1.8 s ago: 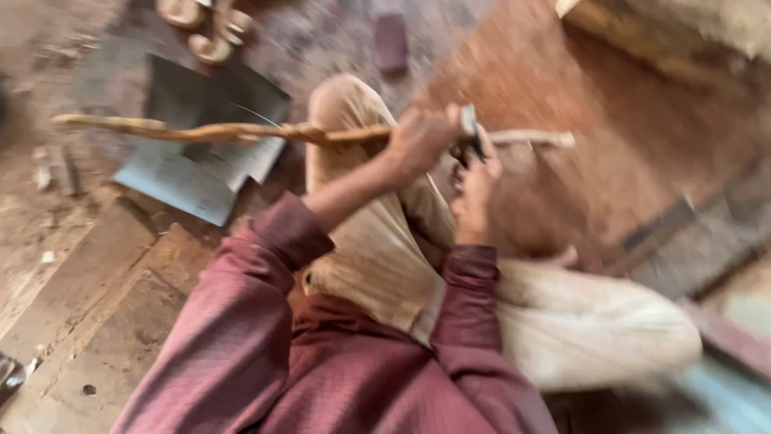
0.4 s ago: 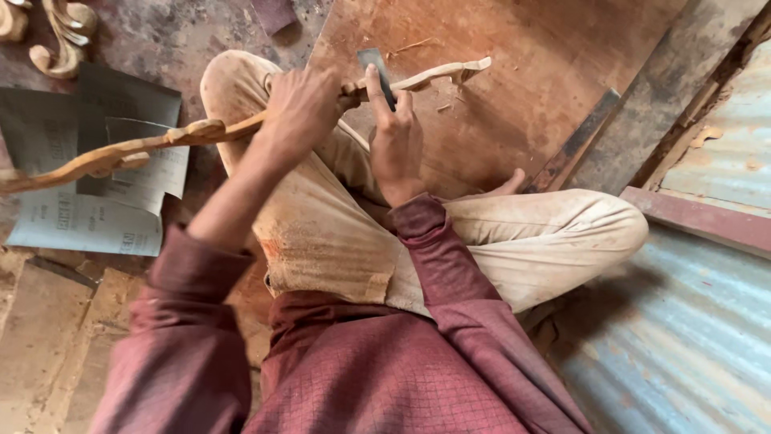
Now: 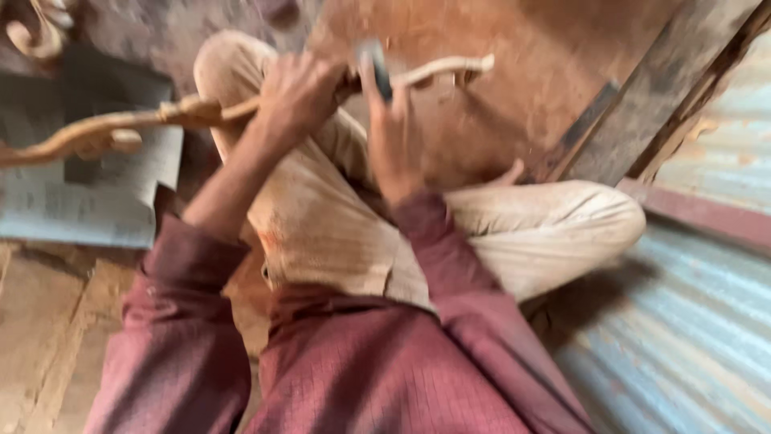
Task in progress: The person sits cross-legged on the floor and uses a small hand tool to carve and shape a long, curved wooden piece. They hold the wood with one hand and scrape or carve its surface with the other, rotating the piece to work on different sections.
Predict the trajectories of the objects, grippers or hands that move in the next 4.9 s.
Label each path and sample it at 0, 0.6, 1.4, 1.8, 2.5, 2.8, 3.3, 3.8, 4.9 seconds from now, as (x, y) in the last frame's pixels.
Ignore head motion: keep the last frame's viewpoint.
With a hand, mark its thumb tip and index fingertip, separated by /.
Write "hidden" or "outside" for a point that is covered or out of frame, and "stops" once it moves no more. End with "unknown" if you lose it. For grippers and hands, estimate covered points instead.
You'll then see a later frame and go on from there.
long carved wooden scroll piece: (235, 113) (242, 134) (239, 133) (244, 131) stops
small folded gray sandpaper: (376, 70) (370, 79) (379, 96) (392, 108) (391, 116) (415, 112) (422, 114) (396, 92) (380, 81)
left hand: (345, 90)/(332, 89) (354, 107)/(334, 104) (351, 106)/(333, 99) (355, 107)/(333, 98) (359, 108)/(334, 101) (359, 105)/(334, 102) (352, 109)/(336, 106) (361, 106)/(335, 102) (355, 105)/(336, 105)
right hand: (383, 108)/(369, 62) (380, 129)/(364, 86) (389, 137)/(377, 84) (390, 121)/(393, 81) (388, 133)/(396, 101) (416, 126)/(415, 121) (422, 110)/(424, 109) (380, 88)/(398, 98) (367, 87)/(385, 103)

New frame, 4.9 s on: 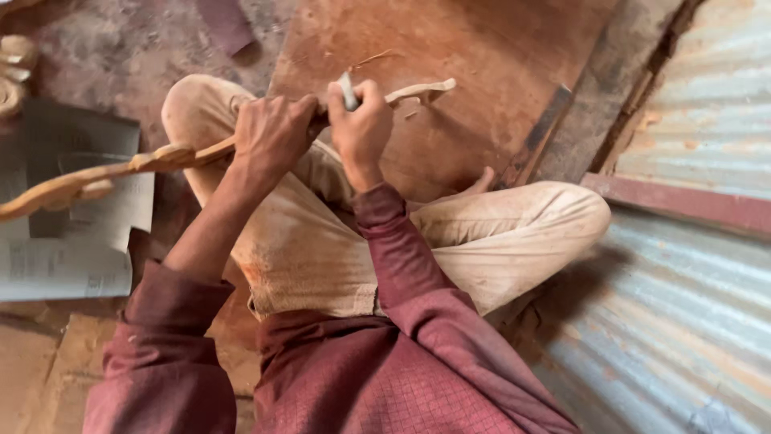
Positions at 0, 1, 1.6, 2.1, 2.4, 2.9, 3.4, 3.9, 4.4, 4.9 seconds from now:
small folded gray sandpaper: (348, 92) (373, 97) (358, 116) (371, 112) (376, 110) (387, 109) (368, 136) (367, 130) (355, 121) (350, 105)
right hand: (336, 98)/(354, 112) (362, 92)/(373, 100) (354, 105)/(363, 115) (359, 104)/(365, 113) (367, 102)/(374, 113) (379, 106)/(387, 106) (365, 129)/(370, 95) (374, 132)/(370, 94) (353, 135)/(345, 98) (353, 140)/(340, 103)

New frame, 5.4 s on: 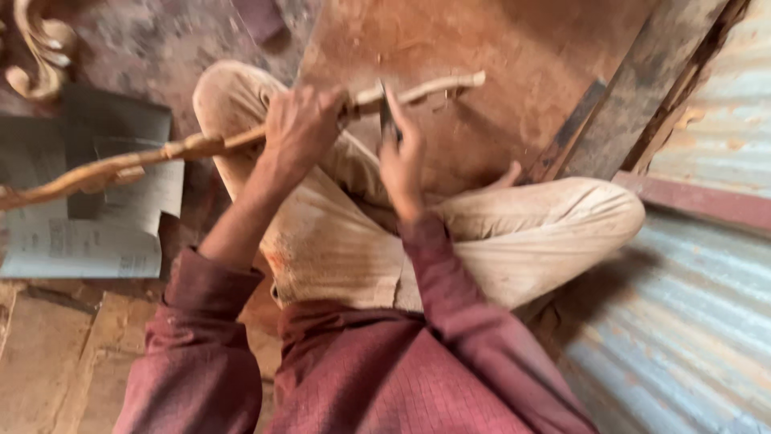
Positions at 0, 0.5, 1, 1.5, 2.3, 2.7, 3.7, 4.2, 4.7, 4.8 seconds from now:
long carved wooden scroll piece: (241, 139) (237, 146) (240, 147) (240, 158) (236, 139) (240, 135) (261, 118) (29, 135) (280, 62) (331, 85)
small folded gray sandpaper: (387, 115) (364, 100) (359, 89) (362, 123) (359, 82) (364, 93) (392, 165) (396, 174) (463, 134) (450, 108)
left hand: (349, 102)/(333, 102) (343, 111)/(330, 108) (347, 117)/(333, 109) (349, 116)/(332, 111) (345, 108)/(332, 101) (349, 107)/(331, 101) (308, 87)/(302, 85) outside (96, 8)/(130, 37) (196, 54)/(224, 74)
right hand: (391, 123)/(389, 84) (371, 127)/(363, 70) (373, 138)/(352, 86) (369, 132)/(355, 80) (368, 135)/(349, 85) (371, 133)/(352, 84) (382, 177)/(389, 137) (383, 185)/(401, 148) (440, 141)/(484, 112) (426, 124)/(474, 87)

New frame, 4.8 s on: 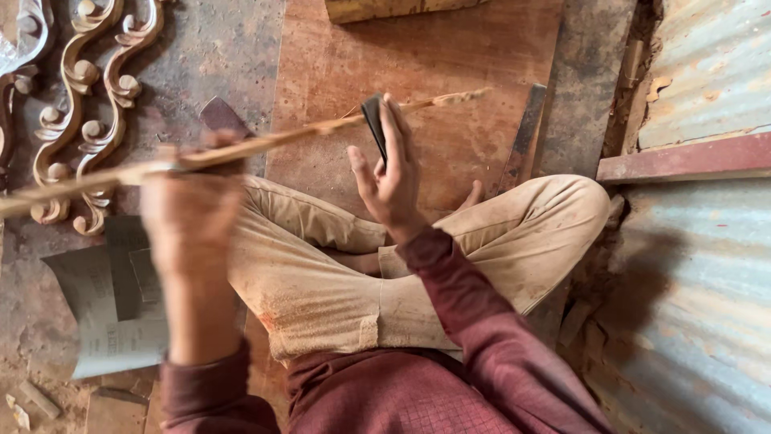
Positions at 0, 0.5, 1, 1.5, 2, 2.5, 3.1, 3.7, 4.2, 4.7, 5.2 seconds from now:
long carved wooden scroll piece: (271, 141) (350, 157) (350, 143) (361, 147) (373, 140) (377, 135) (377, 130) (368, 128) (351, 129) (332, 135) (330, 137)
small folded gray sandpaper: (376, 127) (348, 141) (356, 128) (357, 138) (370, 133) (323, 159) (308, 153) (298, 140) (303, 147) (349, 147) (296, 137)
left hand: (160, 148)/(178, 156) (269, 179)/(290, 175) (289, 188)/(313, 190) (290, 201)/(279, 183) (316, 184)/(306, 172) (322, 172)/(312, 157) (318, 167)/(315, 161) (315, 164)/(313, 154) (314, 161)/(308, 153) stops
right hand: (359, 147)/(389, 103) (342, 171)/(352, 123) (350, 156)/(355, 113) (354, 161)/(357, 120) (360, 157)/(375, 117) (333, 176)/(324, 149) (313, 160)/(311, 132) (308, 159)/(306, 132) (307, 153)/(307, 123) (358, 150)/(355, 134) (294, 142)/(307, 139)

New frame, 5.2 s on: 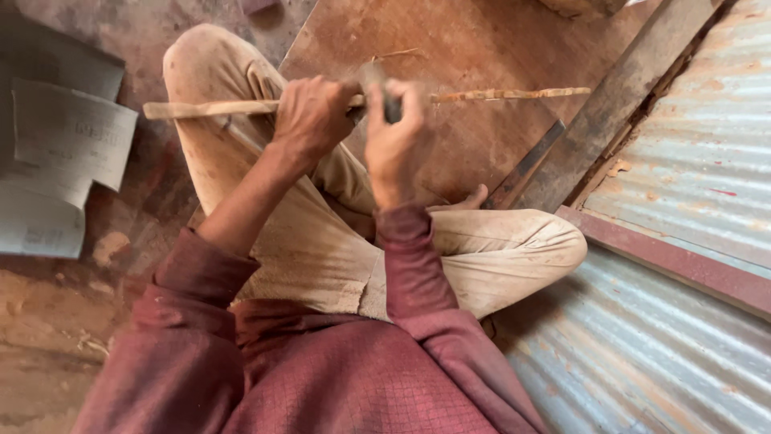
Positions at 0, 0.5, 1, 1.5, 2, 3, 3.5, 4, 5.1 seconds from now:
long carved wooden scroll piece: (388, 99) (394, 102) (393, 102) (404, 107) (406, 102) (400, 97) (403, 94) (400, 97) (407, 99)
small folded gray sandpaper: (379, 93) (379, 92) (418, 124) (368, 119) (365, 78) (380, 134) (408, 138) (413, 134) (388, 99)
left hand: (357, 110)/(354, 105) (358, 110)/(352, 110) (361, 108)/(356, 103) (361, 115)/(353, 113) (364, 111)/(362, 102) (366, 107)/(357, 101) (369, 109)/(358, 100) (373, 111)/(358, 101) (366, 109)/(359, 100)
right hand: (375, 97)/(390, 102) (371, 92)/(385, 103) (406, 131)/(411, 105) (373, 138)/(385, 75) (374, 132)/(379, 70) (386, 134)/(389, 93) (395, 139)/(401, 101) (407, 149)/(414, 128) (380, 103)/(392, 123)

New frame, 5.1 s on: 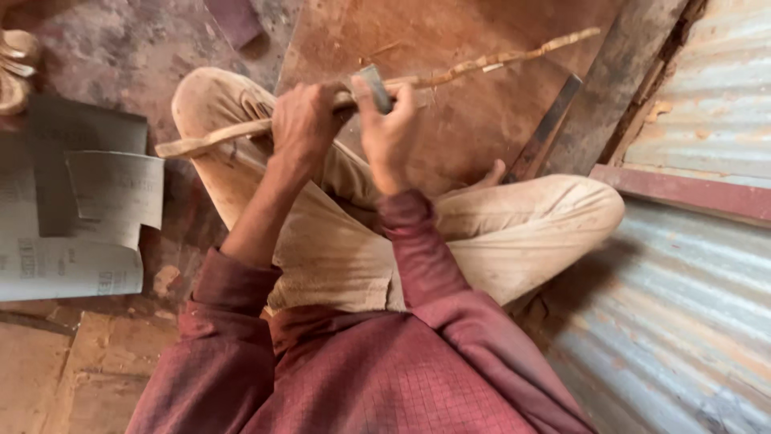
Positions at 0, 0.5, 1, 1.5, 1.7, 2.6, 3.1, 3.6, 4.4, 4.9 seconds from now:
long carved wooden scroll piece: (392, 86) (391, 84) (391, 87) (395, 90) (389, 86) (407, 88) stops
small folded gray sandpaper: (372, 89) (383, 112) (392, 92) (417, 98) (409, 97) (405, 96) (409, 98) (405, 94) (413, 85) hidden
left hand: (353, 104)/(345, 97) (348, 109)/(348, 98) (354, 108)/(346, 102) (350, 110)/(342, 100) (353, 111)/(344, 97) (351, 115)/(340, 100) (351, 115)/(342, 101) (360, 106)/(349, 91) (361, 112)/(346, 91) (363, 102)/(358, 89)
right hand: (364, 95)/(382, 112) (376, 105)/(390, 126) (372, 84)/(391, 115) (394, 93)/(402, 118) (387, 94)/(393, 123) (390, 92)/(385, 107) (386, 89)/(377, 101) (388, 87)/(374, 107) (416, 109)/(428, 80) (413, 111)/(431, 69)

